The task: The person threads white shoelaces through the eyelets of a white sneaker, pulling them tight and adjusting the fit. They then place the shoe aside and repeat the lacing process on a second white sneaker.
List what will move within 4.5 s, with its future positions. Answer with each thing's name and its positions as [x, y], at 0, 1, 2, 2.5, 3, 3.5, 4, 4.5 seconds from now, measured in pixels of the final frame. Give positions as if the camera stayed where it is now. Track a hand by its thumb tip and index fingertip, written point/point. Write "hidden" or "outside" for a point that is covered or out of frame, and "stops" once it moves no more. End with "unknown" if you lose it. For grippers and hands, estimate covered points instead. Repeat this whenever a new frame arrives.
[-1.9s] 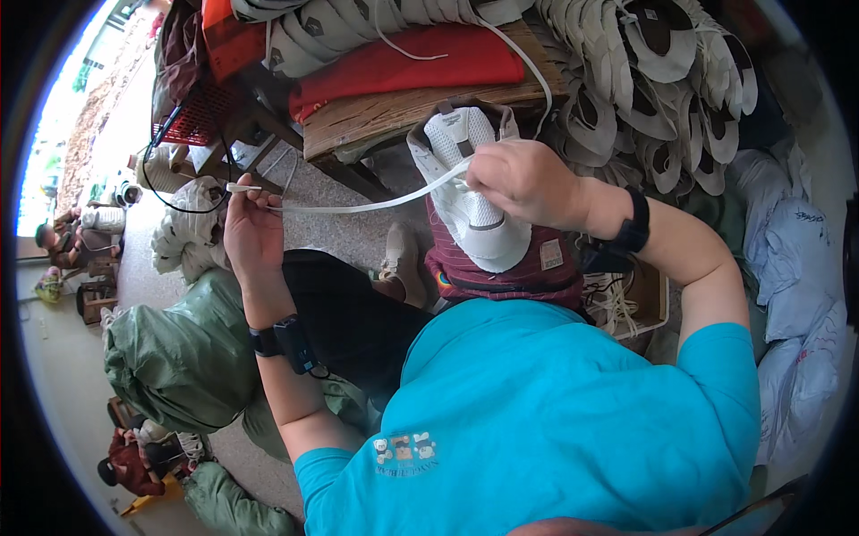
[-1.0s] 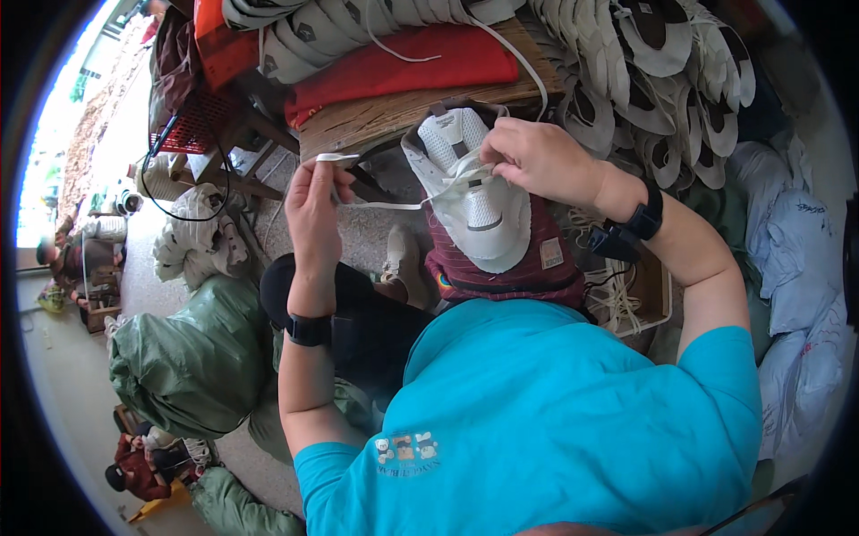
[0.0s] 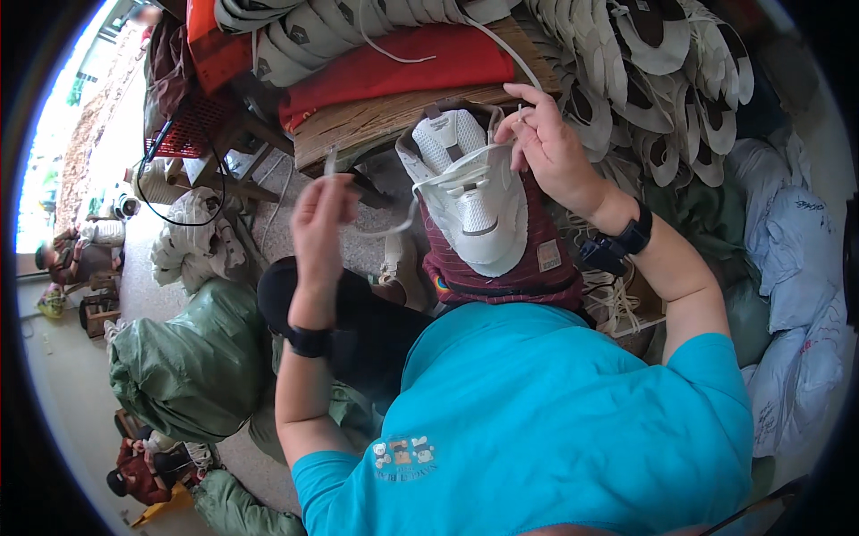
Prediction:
white sneaker upper: [470, 192] [470, 193] [472, 193] [471, 193] [476, 194] [474, 195] [475, 192] [474, 174]
white shoelace: [443, 177] [458, 180] [463, 176] [456, 182] [467, 174] [467, 179] [456, 181] [474, 171]
left hand: [332, 180]/[345, 176] [424, 185]/[434, 198] [436, 166]/[424, 169] [405, 124]/[415, 132] [450, 169]/[440, 154] [442, 164]/[432, 158] [416, 158]/[423, 147] [436, 166]/[434, 159]
right hand: [521, 126]/[509, 106] [494, 161]/[497, 145] [491, 154]/[502, 146] [483, 137]/[478, 126] [477, 144]/[475, 134] [460, 148]/[450, 136] [374, 98]/[362, 100] [478, 270]/[465, 266]

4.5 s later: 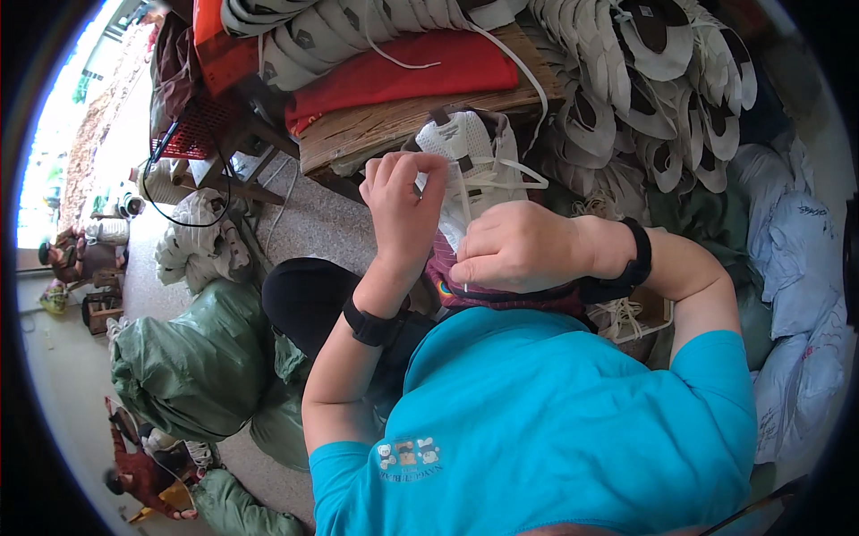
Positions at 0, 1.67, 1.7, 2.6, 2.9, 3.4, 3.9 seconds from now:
white sneaker upper: [476, 181] [487, 199] [486, 199] [482, 199] stops
left hand: [439, 173]/[437, 166] [452, 166]/[448, 144] [450, 165]/[446, 143] [453, 172]/[449, 164] [271, 169]/[269, 168] [423, 204]/[422, 184] [419, 172]/[401, 152]
right hand: [480, 276]/[467, 273] [485, 153]/[484, 142] [486, 152]/[485, 141] [487, 112]/[480, 117] [643, 54]/[643, 67] [506, 172]/[498, 165] [496, 169]/[492, 158]

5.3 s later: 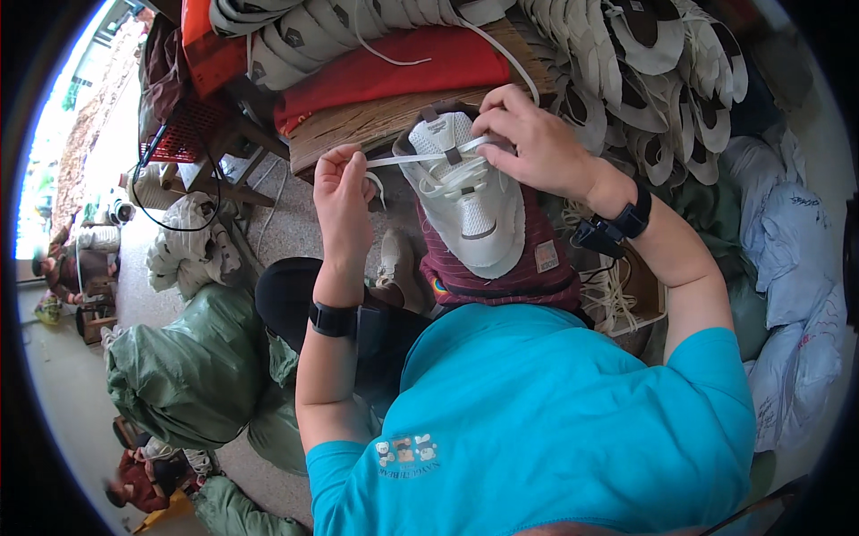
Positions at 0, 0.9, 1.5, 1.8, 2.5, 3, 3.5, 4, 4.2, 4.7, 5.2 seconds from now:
white sneaker upper: [466, 196] [469, 195] [469, 196] [470, 195] [467, 195] [468, 195] [469, 193] [483, 183] [479, 185] [466, 189] [466, 192]
white shoelace: [454, 167] [460, 166] [461, 174] [460, 174] [456, 171] [455, 172] [459, 168] [479, 164] [475, 166] [459, 170] [460, 175]
left hand: [359, 153]/[354, 149] [351, 165]/[361, 188] [426, 179]/[416, 173] [425, 170]/[421, 153] [381, 164]/[391, 181] [384, 170]/[390, 192] [367, 199]/[370, 204] [321, 192]/[330, 184] [278, 220]/[277, 207] [377, 167]/[381, 154] [400, 187]/[408, 162]
right hand: [488, 146]/[489, 133] [537, 107]/[544, 118] [483, 165]/[483, 151] [473, 160]/[476, 150] [473, 155]/[482, 150] [470, 150]/[480, 146] [529, 146]/[527, 147] [615, 143]/[609, 135] [636, 138]/[631, 129] [508, 146]/[506, 149] [496, 146]/[505, 143]

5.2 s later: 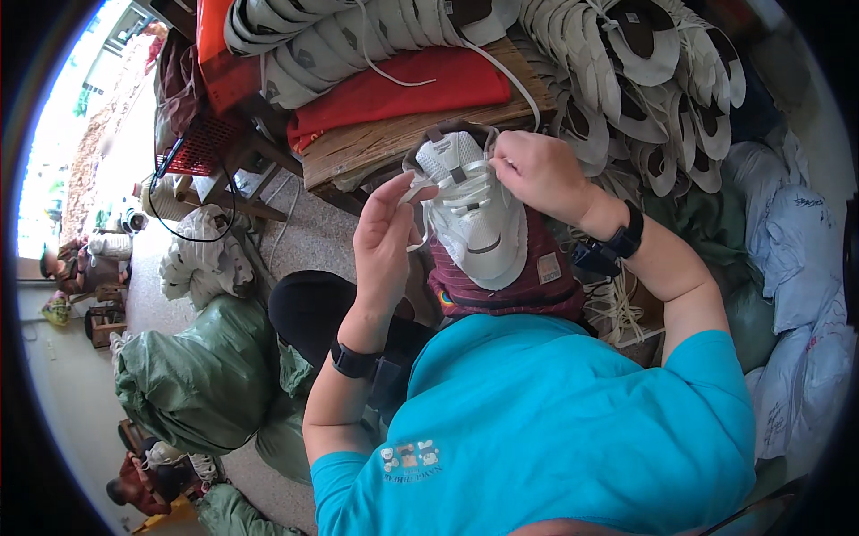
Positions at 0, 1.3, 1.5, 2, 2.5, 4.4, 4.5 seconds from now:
left hand: [407, 203]/[414, 180] [429, 190]/[431, 201] [420, 182]/[415, 167] [435, 187]/[431, 180] [427, 76]/[428, 70] [389, 151]/[416, 147] [387, 150]/[415, 146]
right hand: [498, 163]/[507, 160] [475, 154]/[485, 155] [489, 164]/[493, 158] [478, 157]/[483, 156] [458, 89]/[455, 91] [441, 167]/[422, 168] [437, 169]/[422, 172]

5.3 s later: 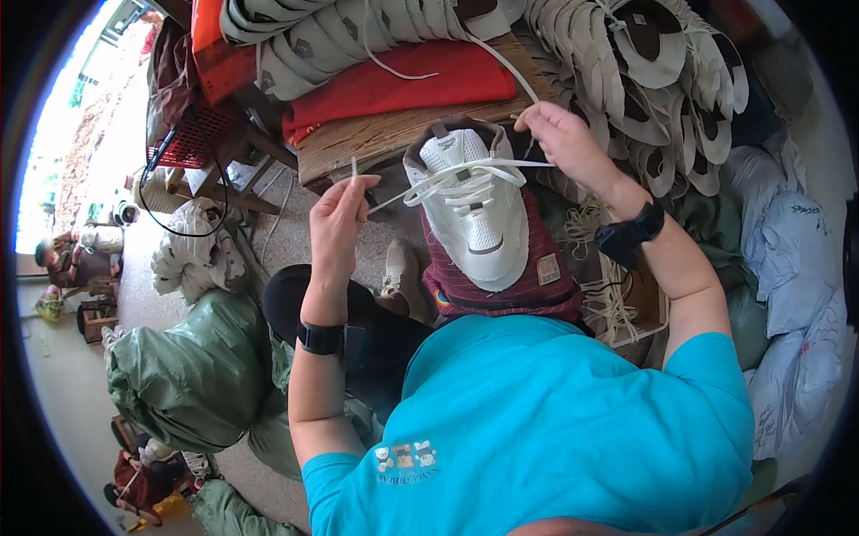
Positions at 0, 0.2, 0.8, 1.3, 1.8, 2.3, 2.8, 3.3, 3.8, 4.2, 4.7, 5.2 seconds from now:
white sneaker upper: [470, 205] [470, 205] [468, 209] [469, 210] [472, 210] [472, 211] [468, 207] [476, 210] [474, 209] [472, 209] [478, 210] [472, 228]
white shoelace: [463, 176] [465, 179] [457, 181] [462, 178] [463, 178] [459, 182] [455, 179] [464, 179] [457, 183] [463, 186] [471, 190] [442, 268]
left hand: [356, 178]/[373, 178] [381, 178]/[394, 182] [400, 184]/[407, 192] [405, 181]/[396, 185] [416, 172]/[406, 161] [443, 125]/[432, 130] [421, 166]/[405, 163] [435, 149]/[418, 145] [436, 210]/[420, 196] [405, 185]/[399, 175] [411, 144]/[425, 138] [397, 181]/[426, 155]
right hand: [527, 117]/[518, 127] [516, 143]/[517, 148] [502, 154]/[508, 147] [511, 150]/[498, 136] [498, 151]/[500, 148] [454, 118]/[464, 122] [480, 116]/[479, 111] [503, 148]/[506, 137] [493, 171]/[498, 165] [530, 157]/[522, 160] [513, 135]/[494, 142] [502, 119]/[456, 167]

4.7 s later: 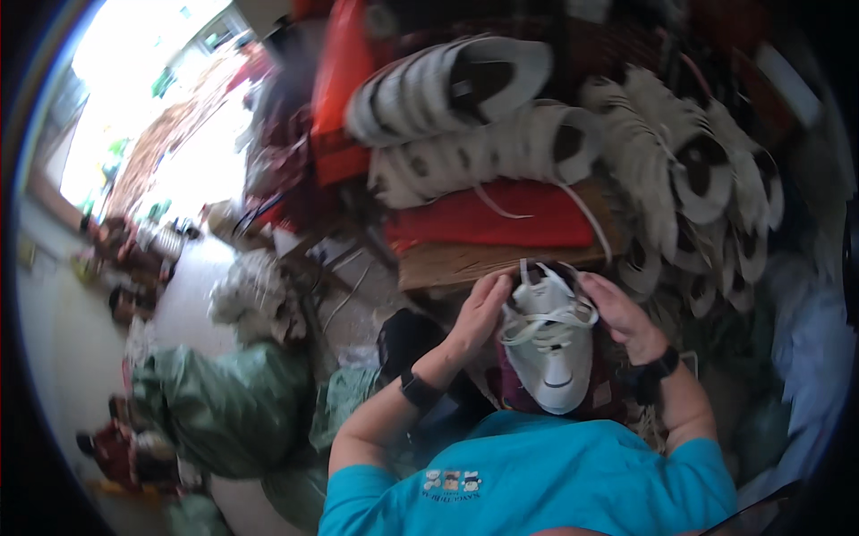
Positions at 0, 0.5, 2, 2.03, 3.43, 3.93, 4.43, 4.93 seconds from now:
white sneaker upper: [549, 338] [547, 359] [560, 199] [561, 199] [479, 77] [489, 70] [491, 78] [490, 78]
white shoelace: [546, 320] [520, 385] hidden hidden hidden hidden hidden hidden
white bundling lace: [483, 197] [483, 197] [491, 140] [492, 139] hidden [487, 113] [523, 143] [516, 128]
left hand: [506, 278]/[515, 270] [500, 317]/[522, 295] [498, 151]/[506, 154] [499, 151]/[508, 153] [418, 148]/[418, 115] [470, 129]/[479, 105] [467, 126]/[471, 118] [424, 208]/[445, 181]
right hand: [586, 276]/[568, 279] [584, 273]/[543, 308] [522, 162]/[503, 166] [521, 166]/[502, 168] [455, 114]/[479, 106] [496, 119]/[495, 117] [518, 140]/[516, 146] [531, 134]/[529, 107]

